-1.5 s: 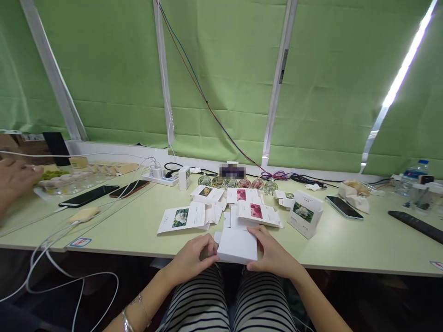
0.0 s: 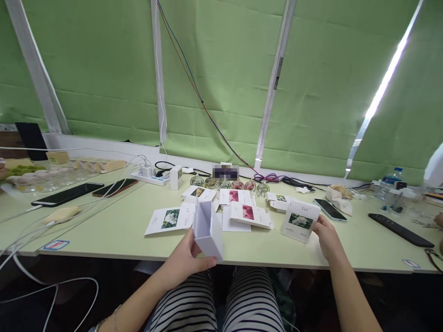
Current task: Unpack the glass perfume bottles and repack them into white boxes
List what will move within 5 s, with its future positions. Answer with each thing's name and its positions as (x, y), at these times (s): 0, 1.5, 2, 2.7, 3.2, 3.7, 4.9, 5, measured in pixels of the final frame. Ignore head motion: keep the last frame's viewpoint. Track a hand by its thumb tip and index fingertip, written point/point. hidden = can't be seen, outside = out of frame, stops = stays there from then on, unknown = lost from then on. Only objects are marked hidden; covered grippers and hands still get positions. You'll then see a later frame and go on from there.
white cardboard box insert: (207, 231) (215, 247) (211, 252) (206, 260) (207, 279) hidden hidden hidden
white perfume box with green flower picture: (300, 221) (242, 273) (244, 268) (245, 265) (238, 275) (287, 222) (292, 218) (290, 219)
left hand: (216, 258)/(211, 226) (227, 288)/(225, 230) unknown
right hand: (312, 222)/(310, 211) (246, 302)/(232, 228) (248, 297)/(233, 230) (251, 310)/(235, 231) (249, 330)/(232, 234) (288, 234)/(297, 196) (283, 224)/(304, 206) (284, 225)/(301, 207)

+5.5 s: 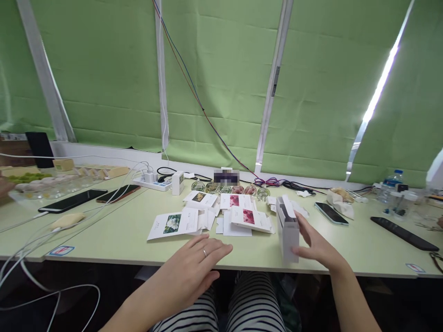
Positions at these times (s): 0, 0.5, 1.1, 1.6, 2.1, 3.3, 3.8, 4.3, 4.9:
white perfume box with green flower picture: (288, 231) (245, 285) (234, 249) (273, 222) (308, 229) (304, 225) stops
left hand: (214, 267)/(234, 252) (215, 278)/(226, 287) (217, 277)/(225, 245) (209, 269)/(222, 232) (211, 279)/(231, 251) (202, 201)/(202, 198) (201, 190)/(200, 189) (210, 186)/(209, 184) outside
right hand: (290, 247)/(286, 212) outside/(229, 247) (234, 284)/(248, 218) (272, 242)/(282, 200) (306, 236)/(307, 219) (344, 213)/(353, 199) (300, 226)/(302, 211) (257, 235)/(251, 228) (219, 193)/(217, 185)

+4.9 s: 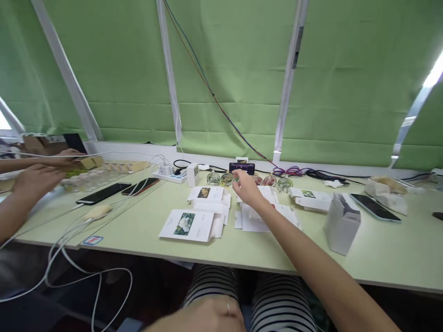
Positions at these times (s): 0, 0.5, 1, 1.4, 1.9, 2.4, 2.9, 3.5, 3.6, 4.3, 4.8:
round green glass perfume bottle: (227, 179) (225, 182) (234, 159) (261, 233) (258, 237) (258, 235) (258, 234) (259, 237) stops
silver perfume cap: hidden hidden hidden (233, 240) (240, 229) (246, 220) (250, 212) (238, 239) (238, 239) (240, 239) hidden
right hand: (234, 183)/(232, 174) (209, 179)/(213, 177) (229, 164)/(234, 157) (263, 238)/(262, 227) (261, 238)/(258, 224) (261, 238)/(258, 224) (262, 238)/(261, 218) (261, 241)/(258, 219) (261, 241)/(257, 219) (261, 242)/(258, 218) (267, 227)/(263, 224)

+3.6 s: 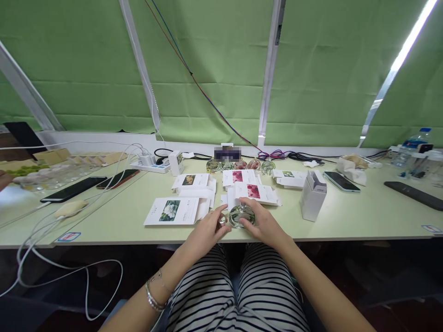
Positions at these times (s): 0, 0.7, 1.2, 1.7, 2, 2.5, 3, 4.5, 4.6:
silver perfume cap: (222, 220) (223, 220) hidden hidden hidden hidden hidden (241, 203) (242, 202)
left hand: (229, 227)/(228, 207) (229, 226)/(230, 208) (229, 227)/(235, 207) (228, 227)/(234, 206) (228, 228)/(235, 207) (228, 227)/(234, 207) (228, 227)/(234, 207) (222, 229)/(224, 219) (223, 231)/(228, 225)
right hand: (242, 219)/(238, 200) (242, 220)/(239, 200) (246, 207)/(244, 204) (241, 217)/(240, 204) (242, 216)/(241, 203) (243, 217)/(241, 204) (243, 217)/(240, 204) (242, 221)/(239, 195) (241, 220)/(240, 194)

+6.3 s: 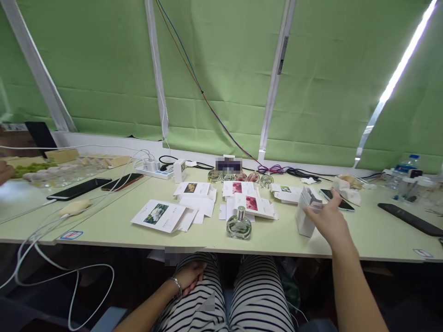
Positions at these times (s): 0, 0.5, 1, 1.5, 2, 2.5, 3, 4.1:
white perfume box with green flower picture: (308, 212) (294, 212) (263, 218) (251, 224) (251, 224) (248, 225) stops
round green glass perfume bottle: (239, 227) (239, 227) (227, 218) (237, 204) (245, 206) hidden hidden hidden
silver perfume cap: (241, 213) (241, 213) (211, 192) (223, 188) (246, 195) (247, 192) hidden hidden
left hand: (210, 262)/(200, 284) (239, 256)/(238, 249) (230, 222)/(233, 209) (242, 204)/(237, 195) (252, 203)/(247, 205) (252, 197)/(254, 181) (254, 202)/(253, 198) (240, 218)/(243, 205)
right hand: (304, 204)/(333, 190) (302, 200)/(305, 185) (272, 212)/(268, 193) (262, 222)/(256, 198) (260, 214)/(257, 195) (258, 213)/(257, 196) (258, 215)/(257, 197) (258, 222)/(256, 217)

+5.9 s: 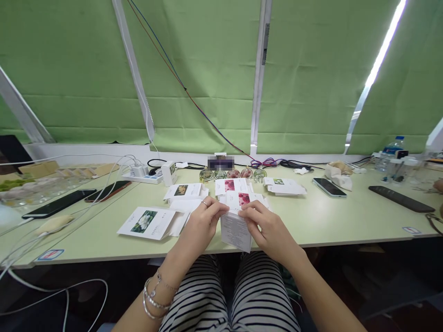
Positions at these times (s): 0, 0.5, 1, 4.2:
white perfume box with green flower picture: (235, 230) (237, 228) (240, 239) hidden
flat white carton with yellow flower picture: (183, 191) (183, 191) (183, 191) (192, 170)
left hand: (221, 210)/(229, 211) (222, 210)/(227, 207) (237, 241)/(237, 218) (188, 182)/(196, 163)
right hand: (249, 219)/(238, 219) (249, 216)/(241, 218) (251, 231)/(236, 224) (318, 262)/(296, 259)

